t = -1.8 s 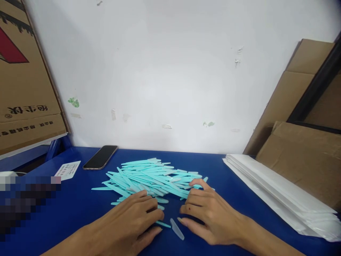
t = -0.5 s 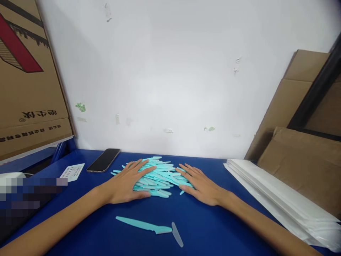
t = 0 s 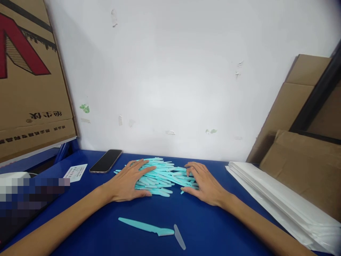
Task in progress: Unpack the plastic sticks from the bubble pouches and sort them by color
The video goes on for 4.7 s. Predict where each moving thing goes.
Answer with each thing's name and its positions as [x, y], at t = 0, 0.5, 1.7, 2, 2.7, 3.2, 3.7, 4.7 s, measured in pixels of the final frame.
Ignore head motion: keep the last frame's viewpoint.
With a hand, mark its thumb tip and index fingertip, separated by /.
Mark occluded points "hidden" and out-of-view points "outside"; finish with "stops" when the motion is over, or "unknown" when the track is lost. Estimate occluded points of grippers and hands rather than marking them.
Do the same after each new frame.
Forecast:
teal plastic stick: hidden hidden hidden [167, 192] [158, 194] [154, 216] stops
teal plastic stick: hidden hidden hidden hidden hidden hidden [178, 185] [169, 199]
clear plastic cap: hidden hidden hidden [175, 194] [184, 205] [190, 205] stops
left hand: [151, 195]/[157, 168] [149, 188]/[157, 170] [147, 180]/[159, 172] [154, 193]/[169, 187] [149, 195]/[156, 199] [156, 219]/[157, 220] [156, 202]/[174, 198] unknown
right hand: [183, 188]/[186, 178] [186, 185]/[187, 181] [184, 177]/[184, 178] [184, 194]/[182, 197] [188, 214]/[193, 206] [193, 194]/[199, 195] [188, 193]/[190, 191] [194, 184]/[193, 183]

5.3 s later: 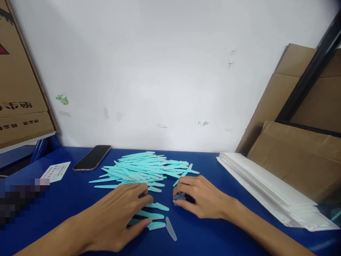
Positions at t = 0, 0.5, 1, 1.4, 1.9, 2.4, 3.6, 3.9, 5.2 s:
teal plastic stick: [151, 205] [149, 211] [146, 211] stops
teal plastic stick: hidden hidden [168, 177] [161, 193] [151, 190] [149, 203] [143, 211] stops
teal plastic stick: hidden hidden hidden hidden hidden hidden [180, 160] [161, 197] [155, 193]
clear plastic cap: [178, 198] [178, 198] [178, 198] [178, 198] [178, 198] [181, 209] stops
clear plastic cap: [180, 195] [183, 208] [183, 208] [183, 208] [183, 208] [187, 213] stops
clear plastic cap: hidden hidden hidden [173, 194] [177, 193] [182, 203] [185, 207] stops
left hand: [146, 216]/[154, 205] [149, 217]/[152, 210] [138, 191]/[162, 185] [129, 199]/[158, 193] [141, 190]/[145, 197] [147, 212]/[153, 206] [143, 194]/[153, 194] [147, 192]/[159, 189] [140, 188]/[141, 198]
right hand: [177, 202]/[175, 199] [188, 180]/[187, 178] [184, 181]/[184, 179] [178, 196]/[180, 199] [178, 194]/[178, 194] [179, 193]/[182, 200] [194, 165]/[191, 164] [179, 192]/[172, 193] [182, 189]/[179, 186]

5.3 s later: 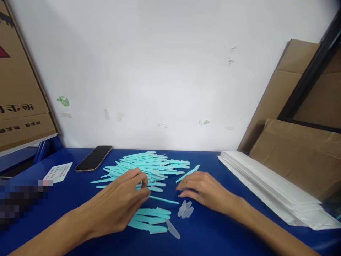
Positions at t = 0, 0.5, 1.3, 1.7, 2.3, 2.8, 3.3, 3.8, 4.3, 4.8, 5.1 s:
teal plastic stick: [156, 198] [152, 204] [148, 209] stops
teal plastic stick: hidden [153, 188] [147, 190] [154, 184] [147, 177] [154, 200] [155, 203] [145, 204] stops
teal plastic stick: [188, 174] [188, 174] [188, 174] [188, 174] [188, 174] [188, 174] [190, 176] [168, 185] [150, 176] [144, 198] [144, 198]
clear plastic cap: [180, 192] [183, 199] [182, 201] [182, 201] [182, 201] [182, 201] [182, 201] [182, 201] [182, 201] [182, 201] hidden
clear plastic cap: hidden hidden [156, 192] [164, 185] [184, 176] [180, 194] [180, 194] [180, 194] [180, 194] [180, 194] hidden
clear plastic cap: hidden hidden hidden hidden hidden hidden hidden hidden [181, 173] [183, 189] [186, 202]
left hand: [143, 194]/[144, 204] [148, 209]/[152, 206] [136, 186]/[136, 195] [136, 189]/[141, 193] [124, 183]/[143, 184] [145, 199]/[146, 204] [147, 203]/[144, 212] [150, 195]/[161, 185] [139, 181]/[144, 181] [136, 183]/[136, 190] [124, 188]/[128, 190]
right hand: [180, 197]/[176, 192] [178, 205]/[176, 202] [179, 198]/[182, 204] [179, 193]/[172, 184] [187, 182]/[185, 182] [188, 179]/[185, 178] [200, 176]/[199, 177] [188, 184]/[176, 181] [188, 178]/[182, 173] [179, 193]/[173, 186] [179, 207]/[175, 206]

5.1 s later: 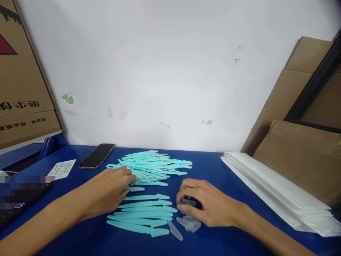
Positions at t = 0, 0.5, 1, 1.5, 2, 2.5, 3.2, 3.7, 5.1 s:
teal plastic stick: [138, 228] [138, 228] [138, 228] [138, 228] [138, 228] [138, 228] [138, 228] [138, 238] [133, 251]
teal plastic stick: [139, 221] [139, 221] [139, 221] [139, 221] [139, 221] [139, 221] [139, 221] [141, 230] [138, 241]
teal plastic stick: [145, 216] [145, 216] [145, 216] [145, 216] [145, 216] [145, 216] [145, 216] [147, 223] hidden
teal plastic stick: [144, 197] [144, 197] [144, 197] [144, 197] [144, 197] [144, 197] [144, 197] [154, 199] hidden
teal plastic stick: [134, 189] [147, 193] [162, 199] [155, 183] [157, 192] [147, 193] [147, 193] [157, 199] [152, 206]
teal plastic stick: hidden hidden hidden hidden hidden [124, 186] [140, 188] [142, 196] [156, 194]
clear plastic cap: hidden hidden [170, 203] [175, 189] [187, 193] hidden hidden hidden hidden
clear plastic cap: hidden hidden hidden hidden hidden hidden [145, 189] [149, 195] [160, 194]
left hand: [126, 186]/[129, 188] [135, 184]/[135, 189] [144, 206]/[160, 204] [149, 187]/[150, 187] [136, 192]/[160, 190] [119, 183]/[124, 184] [136, 188]/[141, 190] [148, 198]/[149, 198] [149, 195]/[150, 202]
right hand: [181, 207]/[177, 206] [183, 191]/[177, 191] [174, 208]/[170, 203] [182, 192]/[180, 191] [187, 192]/[186, 189] [184, 195]/[188, 199] [183, 195]/[186, 200] [185, 225]/[181, 197] [179, 202]/[173, 189]

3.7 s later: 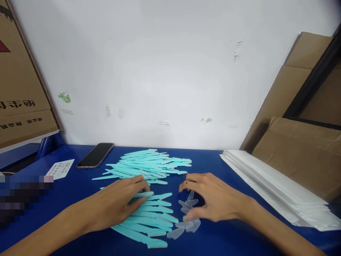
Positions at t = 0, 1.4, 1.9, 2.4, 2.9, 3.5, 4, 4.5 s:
teal plastic stick: [137, 237] [133, 249] stops
teal plastic stick: [141, 228] [137, 239] stops
teal plastic stick: [157, 197] [152, 204] hidden hidden hidden hidden hidden hidden
teal plastic stick: [141, 194] [156, 193] [161, 203] [157, 197] [143, 199] [143, 199] hidden hidden
teal plastic stick: hidden hidden hidden hidden [142, 186] [144, 186] [166, 200] [165, 200]
clear plastic cap: [148, 193] [160, 193] [169, 205] [184, 182] hidden hidden hidden hidden
left hand: [148, 197]/[148, 197] [149, 193]/[150, 200] [159, 205]/[158, 204] [154, 199]/[159, 200] [137, 182]/[137, 186] [133, 186]/[133, 191] [145, 202]/[154, 204] [158, 204]/[153, 211]
right hand: [184, 223]/[181, 195] [179, 200]/[173, 187] [175, 204]/[171, 203] [187, 182]/[183, 182] [182, 197]/[181, 203] [184, 193]/[183, 198] [174, 207]/[170, 198] [176, 201]/[175, 200]

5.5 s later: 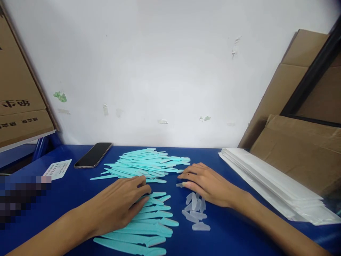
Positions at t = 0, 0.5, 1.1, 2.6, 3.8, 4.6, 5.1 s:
teal plastic stick: [153, 195] [140, 202] [140, 202] [140, 202] [140, 202] [140, 202] hidden
teal plastic stick: hidden [147, 181] [148, 181] [142, 165] [144, 194] [144, 194] hidden
teal plastic stick: hidden hidden hidden hidden hidden [132, 170] [164, 196]
clear plastic cap: hidden hidden hidden [185, 163] [187, 187] [188, 186] hidden
left hand: [147, 197]/[151, 197] [137, 180]/[138, 184] [135, 182]/[140, 184] [139, 171]/[139, 174] [123, 174]/[127, 172] [123, 168]/[124, 174] [139, 192]/[157, 197]
right hand: [184, 185]/[177, 181] [184, 186]/[186, 195] [183, 190]/[185, 198] [192, 170]/[187, 169] [187, 184]/[185, 186] [187, 180]/[186, 184] [177, 201]/[173, 195]

